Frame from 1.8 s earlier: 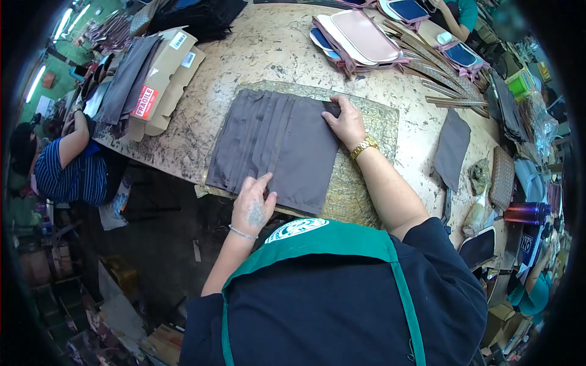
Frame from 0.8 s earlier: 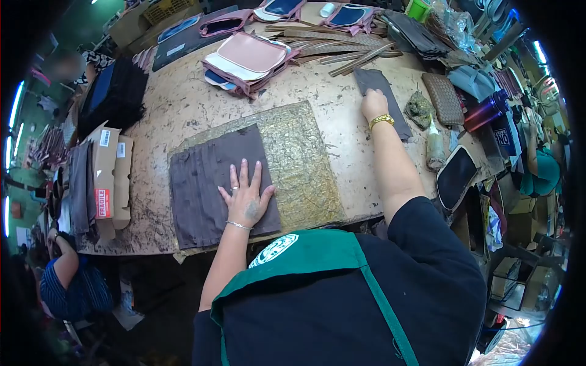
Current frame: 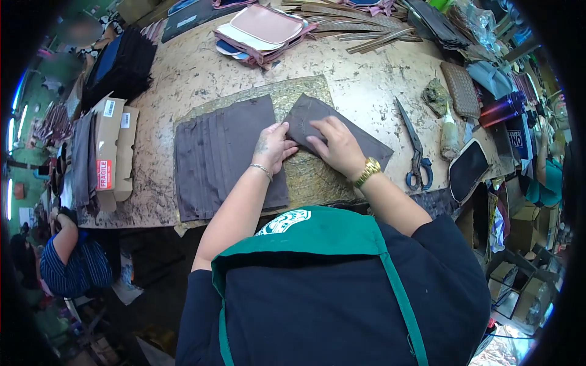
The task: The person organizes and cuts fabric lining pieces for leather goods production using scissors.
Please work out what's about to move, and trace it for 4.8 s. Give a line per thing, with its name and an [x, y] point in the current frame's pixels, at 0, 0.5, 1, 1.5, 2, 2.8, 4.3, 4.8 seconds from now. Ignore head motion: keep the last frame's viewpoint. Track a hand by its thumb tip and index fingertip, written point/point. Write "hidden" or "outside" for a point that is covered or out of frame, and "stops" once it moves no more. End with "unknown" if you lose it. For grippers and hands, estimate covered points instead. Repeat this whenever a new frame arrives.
grey fabric lining piece: [341, 135] [336, 138] [339, 150] [340, 138] [288, 124] [261, 155] [269, 149] [269, 149]
large blue-handled scissors: [416, 149] [416, 149] [416, 149] [416, 149] [416, 149] [416, 149] [416, 149] [413, 127]
left hand: [288, 121]/[294, 124] [283, 119]/[291, 122] [297, 149]/[293, 130] [309, 139]/[292, 93] [284, 196]/[280, 189] [255, 209]/[244, 208] [291, 184]/[277, 156] [271, 170]/[258, 146]
right hand: [312, 140]/[315, 128] [365, 197]/[369, 198] [377, 164]/[393, 146] [383, 141]/[387, 124] [277, 66]/[270, 55] [245, 116]/[246, 99] [244, 123]/[240, 94] [407, 143]/[415, 136]

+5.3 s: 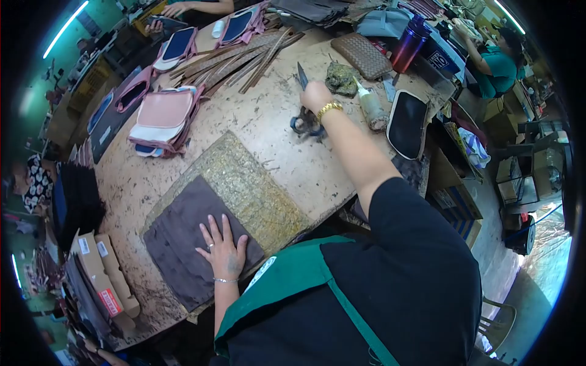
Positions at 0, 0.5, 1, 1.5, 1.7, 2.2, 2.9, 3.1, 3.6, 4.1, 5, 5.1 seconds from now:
large blue-handled scissors: [306, 102] [309, 87] stops
bundle of grey fabric pieces: hidden hidden hidden hidden hidden [422, 217] [422, 217] [422, 217] [422, 217] [422, 217] [411, 204] [421, 210]
left hand: [245, 237]/[225, 218] [223, 234]/[209, 217] [279, 271]/[275, 251] [386, 270]/[393, 254] [426, 233]/[431, 217] [446, 126]/[441, 111] [468, 148]/[473, 136] [432, 136]/[433, 125] [385, 176]/[384, 151] [371, 174]/[376, 149] stops
right hand: [305, 95]/[308, 95] [316, 147]/[314, 135] [344, 310]/[352, 296] [379, 313]/[389, 305] [397, 296]/[405, 289] [452, 264]/[455, 262] [421, 269]/[424, 266] [425, 251]/[429, 247] [427, 236]/[428, 234] [388, 207]/[396, 203] [403, 227]/[405, 228] [414, 230]/[416, 232]

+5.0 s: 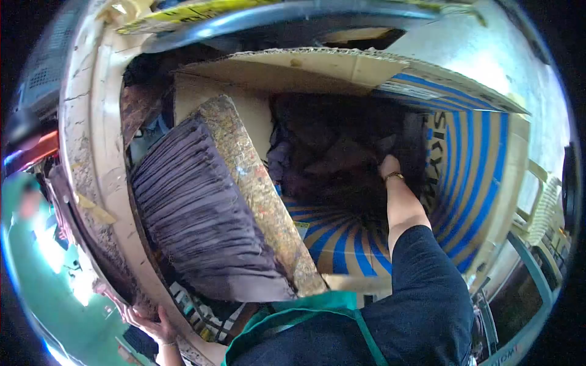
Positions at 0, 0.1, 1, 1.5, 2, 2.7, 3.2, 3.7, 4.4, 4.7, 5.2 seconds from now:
bundle of grey fabric pieces: [343, 156] [363, 164] [417, 363] hidden hidden [78, 329] [82, 283] [86, 266] [91, 259] stops
worn yellowish work board: [157, 331] [157, 331] [157, 331] [157, 331] [157, 331] [157, 331] [157, 331] [157, 331] [159, 322] [172, 333] [166, 327]
left hand: [157, 306]/[126, 305] [159, 307]/[126, 303] [159, 350]/[134, 342] unknown
right hand: [379, 164]/[385, 160] [396, 166]/[403, 164] [503, 318]/[536, 284] unknown

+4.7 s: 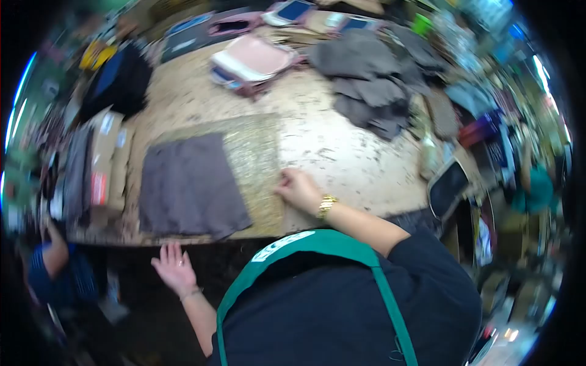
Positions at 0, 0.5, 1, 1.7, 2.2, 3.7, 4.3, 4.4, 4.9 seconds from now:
large blue-handled scissors: hidden hidden hidden hidden [393, 179] [390, 222] [378, 243] [375, 239] [378, 247]
grey fabric lining piece: hidden hidden [343, 202] [327, 162] [307, 163] [289, 181] [320, 187] stops
worn yellowish work board: [252, 174] [242, 152] stops
left hand: [151, 260]/[164, 246] [173, 233]/[159, 211] [331, 203]/[335, 181] [307, 124]/[309, 118] [268, 156]/[266, 136] [304, 220]/[311, 199] [349, 208]/[361, 200] stops
right hand: [279, 187]/[284, 176] [367, 70]/[378, 63] [377, 184]/[380, 176] [396, 131]/[401, 134] [397, 205]/[407, 206] [370, 243]/[382, 247] [367, 269]/[365, 274] [365, 264]/[361, 269] [365, 275]/[365, 280]

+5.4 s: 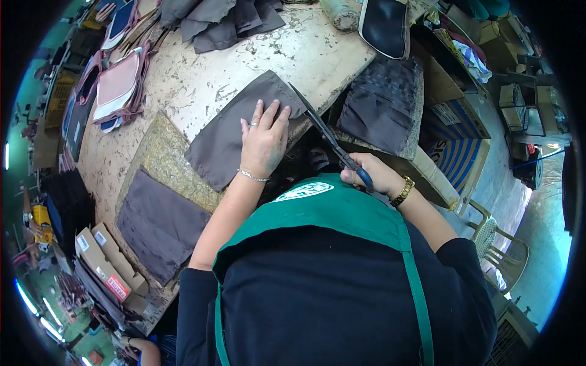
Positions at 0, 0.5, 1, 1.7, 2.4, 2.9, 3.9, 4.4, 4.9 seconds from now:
large blue-handled scissors: [331, 139] [333, 142] [338, 142] [337, 142] [333, 138] [332, 139] [343, 119] [344, 121] [336, 130]
grey fabric lining piece: [238, 130] [239, 130] [240, 129] [245, 129] [249, 131] [250, 132] [220, 88] [239, 96] [236, 99]
left hand: [285, 127]/[288, 109] [286, 126]/[289, 109] [286, 126]/[290, 110] [290, 131]/[296, 113] [296, 138]/[303, 120] [298, 141]/[305, 124] [169, 119]/[168, 109] [255, 118]/[250, 88] [219, 129]/[219, 118]
right hand: [338, 176]/[354, 179] [340, 181]/[357, 179] [347, 182]/[361, 178] [344, 179]/[361, 177] [336, 174]/[353, 177] [331, 173]/[348, 178] [350, 153]/[356, 158] [355, 165]/[367, 159] [356, 176]/[370, 170]

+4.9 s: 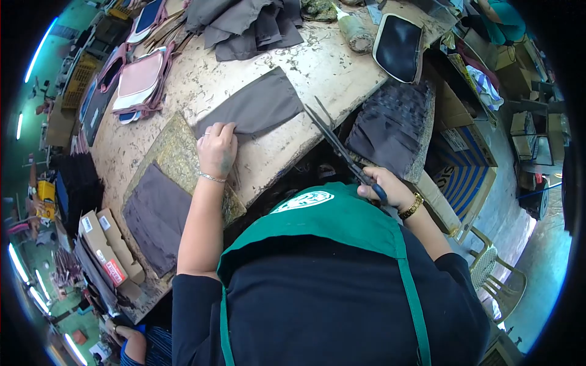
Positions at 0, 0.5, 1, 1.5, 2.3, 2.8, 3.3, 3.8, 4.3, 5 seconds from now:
large blue-handled scissors: [341, 148] [339, 149] [333, 160] [327, 171] [324, 168] [324, 167] [325, 166] [323, 161] stops
grey fabric lining piece: [251, 110] [229, 152] [237, 151] [238, 151] [241, 148] [241, 151] [244, 151] [249, 154] [251, 156] [252, 160]
left hand: [232, 136]/[233, 126] [246, 172]/[246, 143] [280, 147]/[282, 138] [280, 147]/[283, 138] [282, 147]/[285, 136] [287, 151]/[289, 141] [288, 152]/[291, 142] [292, 156]/[297, 147] [295, 159]/[298, 151] [295, 162]/[301, 156]

